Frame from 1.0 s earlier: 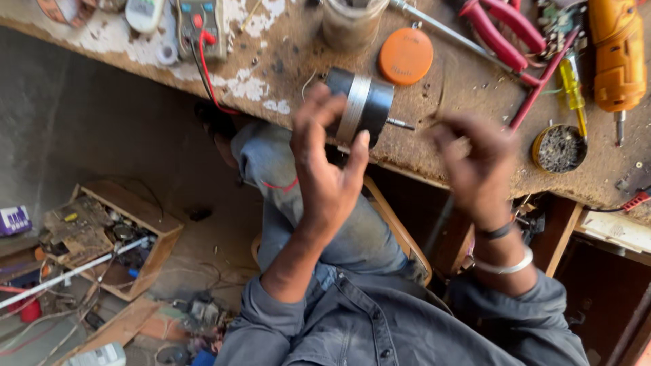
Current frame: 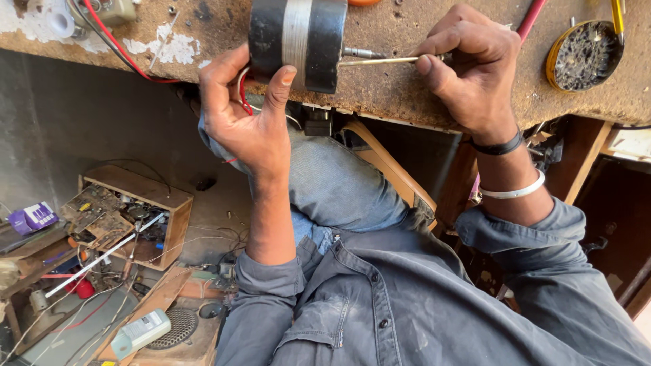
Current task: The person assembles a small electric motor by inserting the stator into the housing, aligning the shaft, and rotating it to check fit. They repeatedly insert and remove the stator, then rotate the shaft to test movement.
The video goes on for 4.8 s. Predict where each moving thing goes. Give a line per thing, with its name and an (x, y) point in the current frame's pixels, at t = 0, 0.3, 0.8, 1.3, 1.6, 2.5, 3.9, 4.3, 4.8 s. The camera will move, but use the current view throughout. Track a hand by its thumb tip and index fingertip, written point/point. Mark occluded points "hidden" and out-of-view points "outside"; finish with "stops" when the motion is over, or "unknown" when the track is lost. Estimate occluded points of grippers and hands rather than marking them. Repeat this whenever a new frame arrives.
black cylindrical electric motor with silver band: (297, 43) (294, 43) (300, 44) (307, 51) (314, 48) (312, 42) (313, 71) (331, 68) (338, 61)
long thin metal bolt: (384, 61) (362, 67) (359, 75) (354, 84) (362, 79) (357, 67) hidden hidden hidden
left hand: (291, 71)/(247, 53) (288, 74)/(247, 56) (283, 71)/(251, 47) (259, 79)/(256, 69) (260, 76)/(260, 63) (241, 62)/(250, 64) (338, 152)/(316, 145) (336, 155)/(321, 140) (355, 111)/outside
right hand: (417, 59)/(422, 56) (387, 78)/(390, 64) (375, 83)/(394, 60) (357, 98)/(373, 76) (363, 80)/(371, 70) (390, 46)/(407, 63) (357, 117)/(361, 115) (361, 143)/(365, 136) (411, 91)/(419, 80)

